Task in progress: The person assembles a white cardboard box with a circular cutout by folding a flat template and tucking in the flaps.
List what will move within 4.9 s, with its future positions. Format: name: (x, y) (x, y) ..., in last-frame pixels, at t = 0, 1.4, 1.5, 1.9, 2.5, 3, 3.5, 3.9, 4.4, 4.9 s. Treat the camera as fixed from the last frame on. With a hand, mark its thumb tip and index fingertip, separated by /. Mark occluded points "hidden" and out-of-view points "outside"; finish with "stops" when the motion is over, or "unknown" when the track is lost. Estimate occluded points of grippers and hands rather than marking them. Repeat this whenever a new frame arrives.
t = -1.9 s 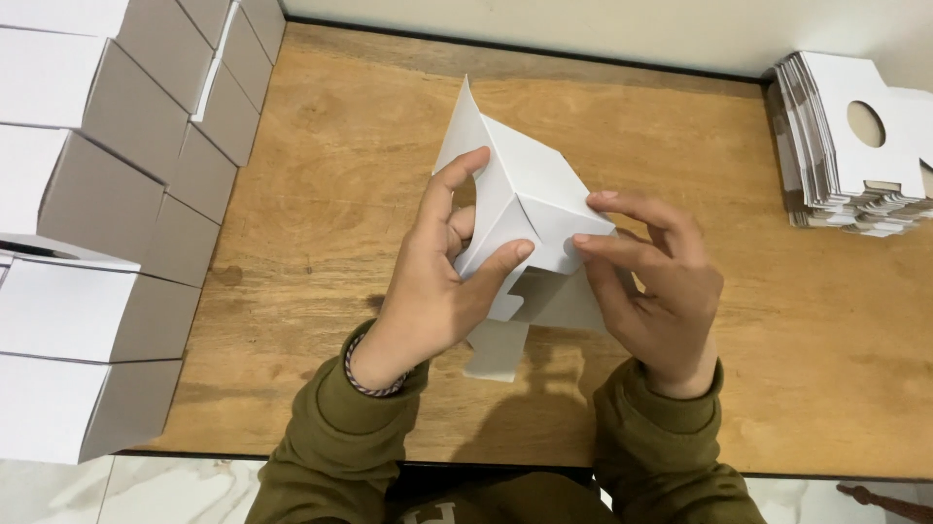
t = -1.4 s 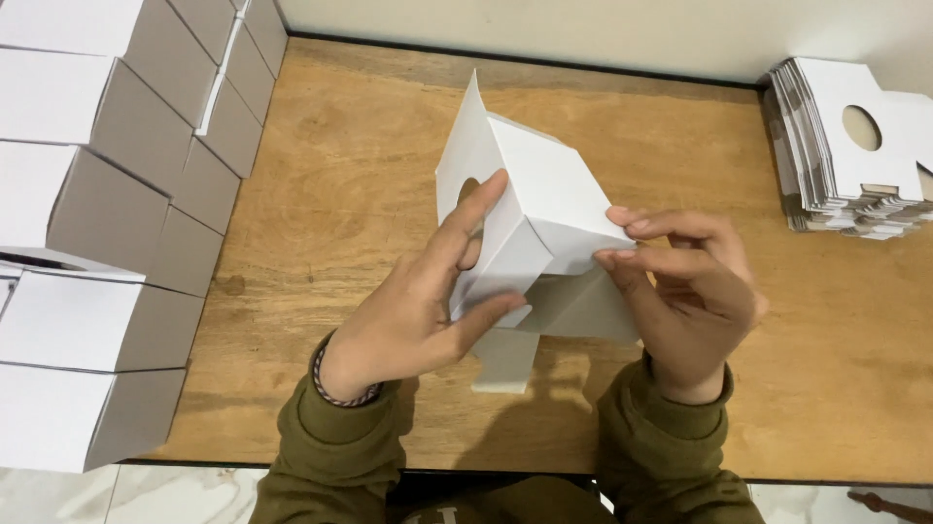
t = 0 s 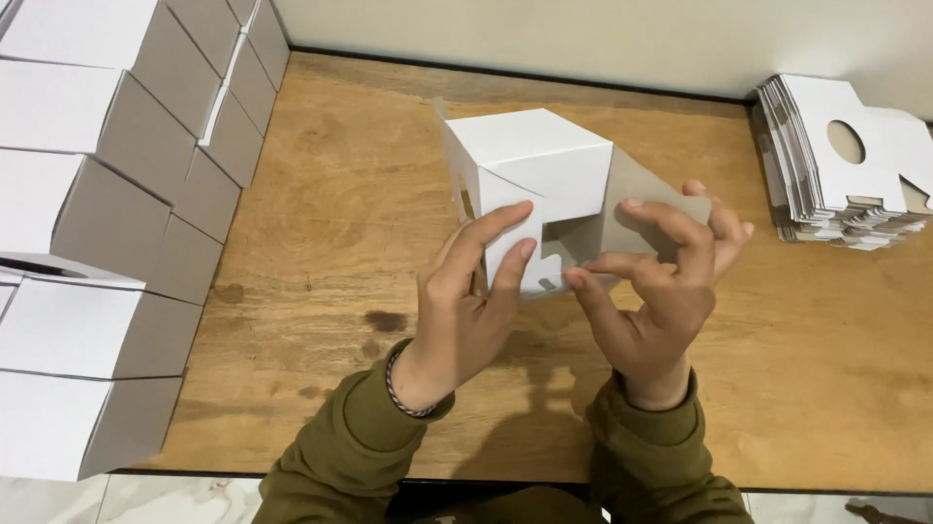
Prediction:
white cardboard box with round cutout: (539, 204) (533, 213) (534, 214) (552, 263) (555, 238) (540, 229) (530, 232) (538, 238) (555, 245) (563, 246)
left hand: (527, 248)/(523, 210) (528, 300)/(514, 201) (528, 300)/(511, 200) (550, 332)/(525, 229) (564, 305)/(546, 232) (534, 275)/(552, 223) (532, 278)/(527, 203) (536, 278)/(532, 200) (523, 274)/(503, 186) (539, 282)/(513, 198)
right hand: (567, 271)/(586, 276) (551, 285)/(580, 245) (584, 297)/(648, 263) (708, 301)/(714, 244) (603, 303)/(630, 268) (586, 268)/(624, 256) (570, 274)/(594, 258) (569, 278)/(583, 253) (598, 279)/(620, 178) (592, 279)/(633, 190)

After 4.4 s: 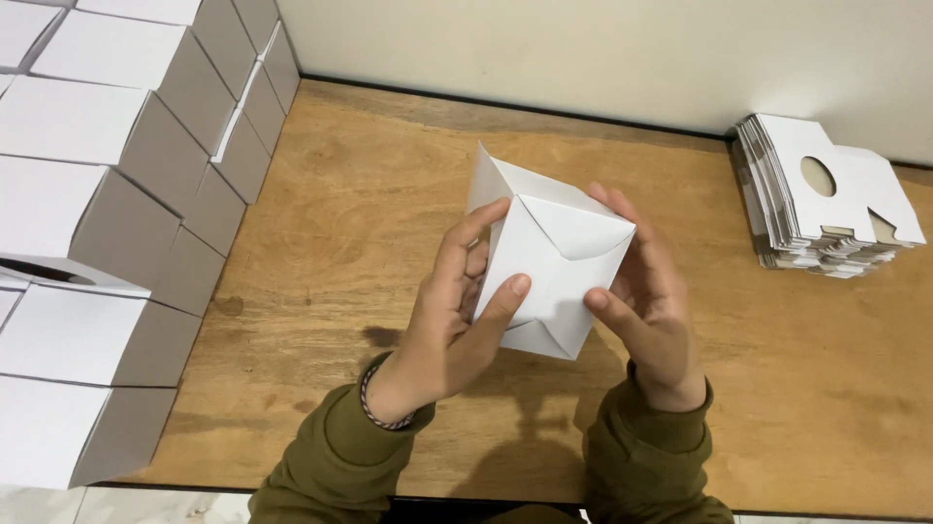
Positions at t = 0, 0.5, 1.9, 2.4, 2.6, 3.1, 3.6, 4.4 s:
white cardboard box with round cutout: (551, 259) (559, 260) (603, 308) (608, 335) (613, 348) (610, 358) (596, 362) (589, 378)
left hand: (522, 283)/(504, 203) (536, 293)/(513, 215) (534, 369)/(534, 267) (545, 405)/(565, 339) (550, 420)/(565, 357) (545, 420)/(546, 364) (534, 416)/(515, 363) (536, 449)/(508, 399)
right hand: (591, 291)/(611, 200) (585, 292)/(622, 211) (636, 357)/(727, 309) (665, 405)/(704, 353) (672, 415)/(668, 363) (666, 420)/(644, 381) (647, 420)/(645, 399) (599, 451)/(613, 417)

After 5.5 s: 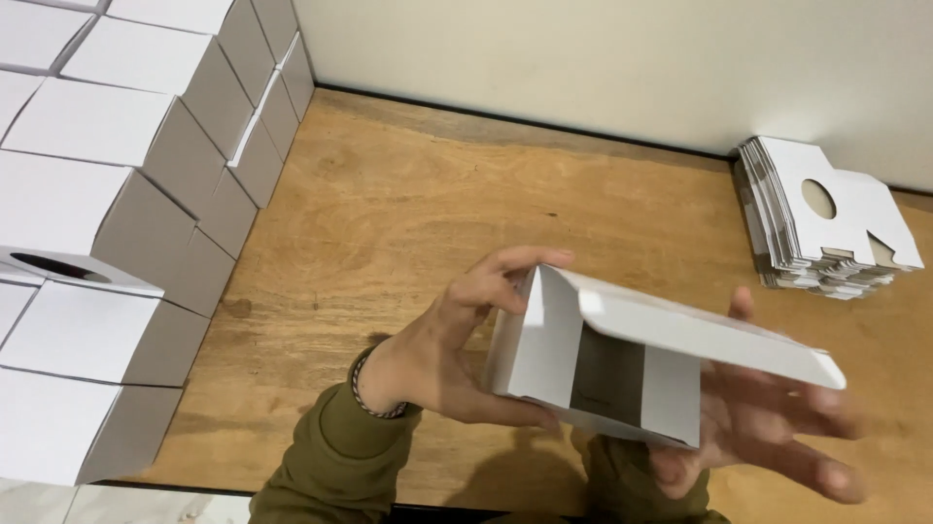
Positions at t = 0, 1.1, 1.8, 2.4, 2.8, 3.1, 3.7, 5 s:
white cardboard box with round cutout: (601, 361) (553, 289) (547, 295) (543, 300) (550, 301) (550, 297) (552, 296) (607, 266)
left hand: (546, 427)/(522, 308) (547, 373)/(546, 238) (537, 370)/(568, 262) (531, 387)/(539, 232) (529, 386)/(543, 234) (536, 383)/(540, 232) (553, 386)/(547, 237) (496, 263)/(484, 231)
right hand: (682, 454)/(843, 488) (647, 335)/(675, 261) (580, 318)/(592, 282) (566, 379)/(569, 305) (575, 366)/(577, 307) (567, 368)/(573, 308) (551, 417)/(570, 318) (663, 322)/(689, 253)

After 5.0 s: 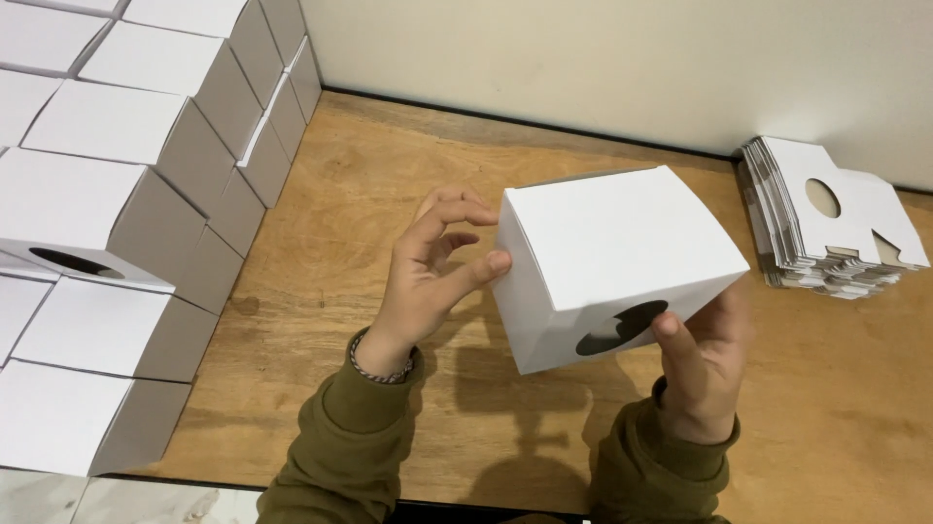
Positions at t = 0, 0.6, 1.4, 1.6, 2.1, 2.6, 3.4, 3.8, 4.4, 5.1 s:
white cardboard box with round cutout: (612, 265) (598, 229) (319, 252) (106, 275) outside outside outside outside hidden hidden
white cardboard box template with round cutout: (837, 204) (837, 204) (837, 204) (837, 204) (837, 204) (837, 204) (837, 204) (837, 204) (837, 204) outside
left hand: (504, 258)/(492, 227) (513, 291)/(491, 206) (103, 463)/outside outside outside outside outside (410, 417)/(424, 383) (816, 248)/(821, 244) (853, 248)/(826, 193)
right hand: (669, 316)/(694, 248) (626, 322)/(700, 263) (317, 446)/(271, 367) (98, 482)/outside outside outside outside (493, 303)/(479, 260) (900, 290)/(911, 278) (844, 261)/(867, 243)

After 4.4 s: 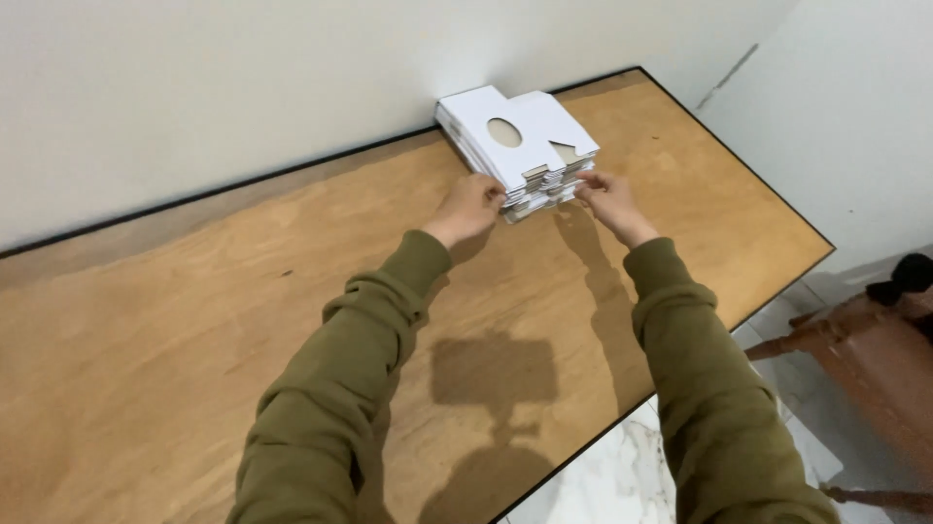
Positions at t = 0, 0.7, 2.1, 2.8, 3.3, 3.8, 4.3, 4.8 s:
white cardboard box template with round cutout: (520, 134) (506, 131) (115, 380) (15, 399) (141, 356) (83, 348) outside (58, 396)
left hand: (501, 199)/(504, 192) (530, 179)/(492, 143) (185, 521)/(162, 355) (112, 494)/(34, 344) (211, 387)/(112, 339) (170, 455)/(111, 373) (110, 414)/(73, 427) (144, 400)/(95, 426)
right hand: (575, 191)/(578, 177) (534, 190)/(542, 165) (156, 422)/(233, 224) (167, 439)/(201, 255) (286, 313)/(234, 285) (241, 260)/(220, 255) (243, 371)/(221, 339) (252, 435)/(212, 326)

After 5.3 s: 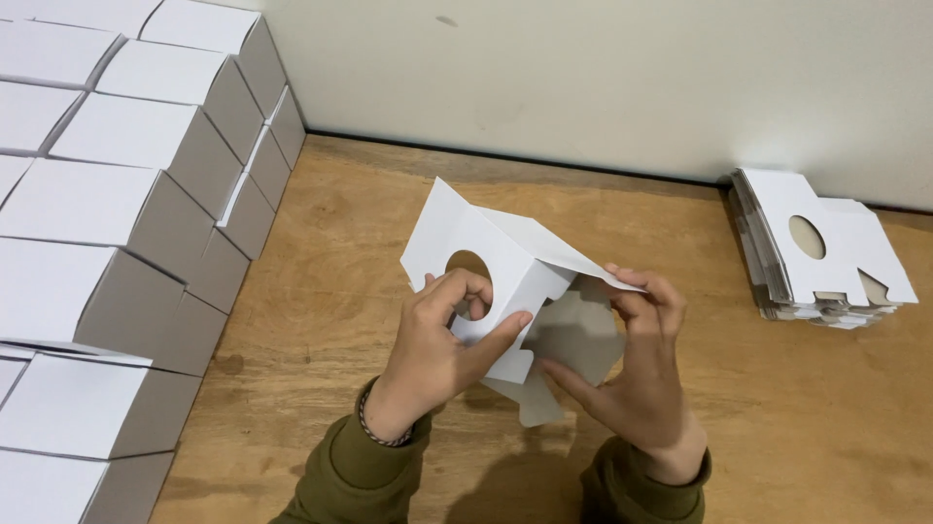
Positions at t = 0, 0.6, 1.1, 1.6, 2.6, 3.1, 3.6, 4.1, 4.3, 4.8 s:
white cardboard box template with round cutout: (522, 291) (535, 278) (528, 285) (527, 294) (550, 299) (555, 295) (519, 263) (538, 297) (535, 319) (567, 317)
left hand: (521, 319)/(485, 319) (476, 277)/(482, 275) (521, 307)/(494, 300) (518, 313)/(497, 297) (538, 351)/(510, 297) (497, 324)/(495, 271) (467, 283)/(489, 255) (503, 303)/(511, 280) (488, 297)/(464, 266) (554, 325)/(509, 275)
right hand: (542, 362)/(607, 288) (558, 338)/(607, 286) (556, 342)/(602, 291) (575, 339)/(588, 315) (604, 332)/(607, 331) (621, 322)/(592, 315) (561, 334)/(577, 337) (639, 307)/(627, 273) (657, 297)/(662, 273) (695, 339)/(648, 353)

